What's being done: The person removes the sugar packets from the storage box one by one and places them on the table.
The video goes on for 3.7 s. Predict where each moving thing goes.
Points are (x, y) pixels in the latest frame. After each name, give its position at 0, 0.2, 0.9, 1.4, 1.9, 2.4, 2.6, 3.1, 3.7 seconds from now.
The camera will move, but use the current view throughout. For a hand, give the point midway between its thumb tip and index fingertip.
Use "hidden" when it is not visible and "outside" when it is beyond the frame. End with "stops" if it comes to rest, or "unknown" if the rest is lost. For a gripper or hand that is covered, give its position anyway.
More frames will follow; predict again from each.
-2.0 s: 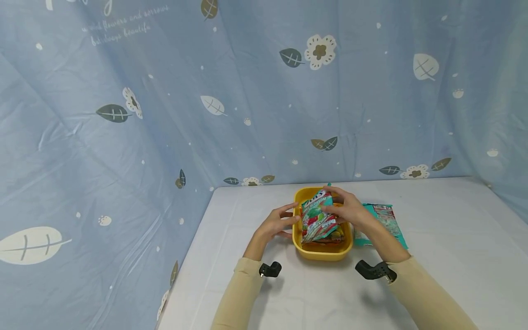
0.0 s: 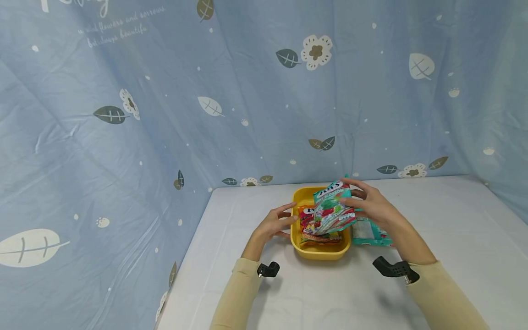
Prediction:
teal Fox's mint candy packet: (334, 208) (339, 206) (351, 204) (364, 204) (378, 204) (394, 205) (401, 206) (411, 211) (420, 217)
right hand: (341, 189) (348, 187) (363, 185) (379, 186) (395, 188) (413, 188) (420, 190) (429, 193) (437, 199)

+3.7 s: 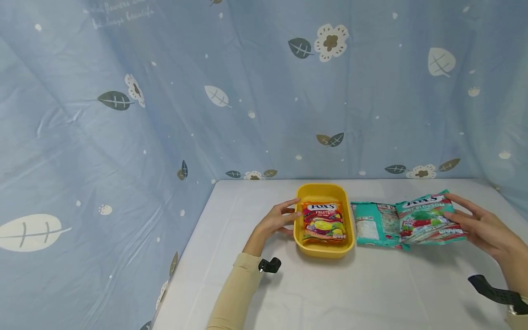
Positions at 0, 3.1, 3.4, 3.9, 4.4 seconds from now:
teal Fox's mint candy packet: (429, 220) (431, 233) stops
right hand: (448, 203) (449, 217) (448, 218) (446, 217) (435, 212)

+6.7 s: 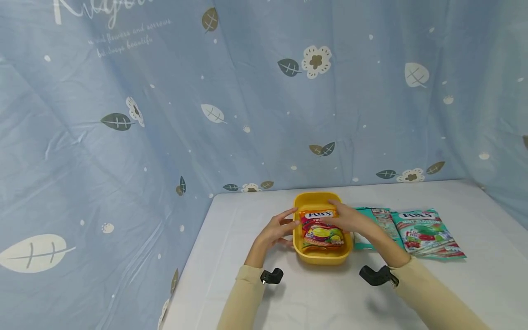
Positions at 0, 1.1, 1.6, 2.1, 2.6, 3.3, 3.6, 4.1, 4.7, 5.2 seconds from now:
right hand: (324, 211) (317, 221) (317, 223) (316, 224) (318, 226) (320, 220) (318, 220) (318, 220) (321, 216) (323, 214)

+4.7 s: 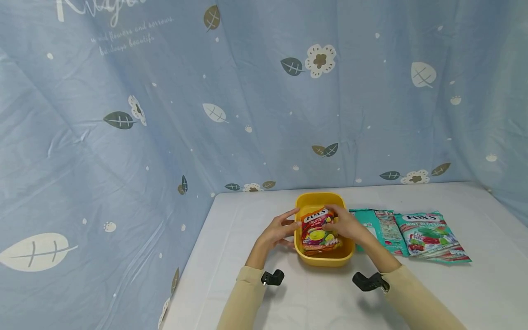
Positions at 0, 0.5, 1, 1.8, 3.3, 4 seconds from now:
orange Fox's fruits candy packet: (319, 230) (322, 229) (325, 228) (325, 225) (339, 220) (351, 226)
right hand: (323, 217) (326, 215) (327, 213) (331, 210) (349, 202) (362, 207)

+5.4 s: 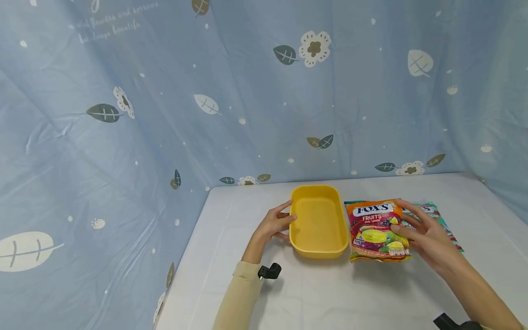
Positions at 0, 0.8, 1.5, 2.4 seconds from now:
orange Fox's fruits candy packet: (378, 231) (383, 253) (384, 264) hidden
right hand: (397, 212) (399, 233) (400, 244) unknown

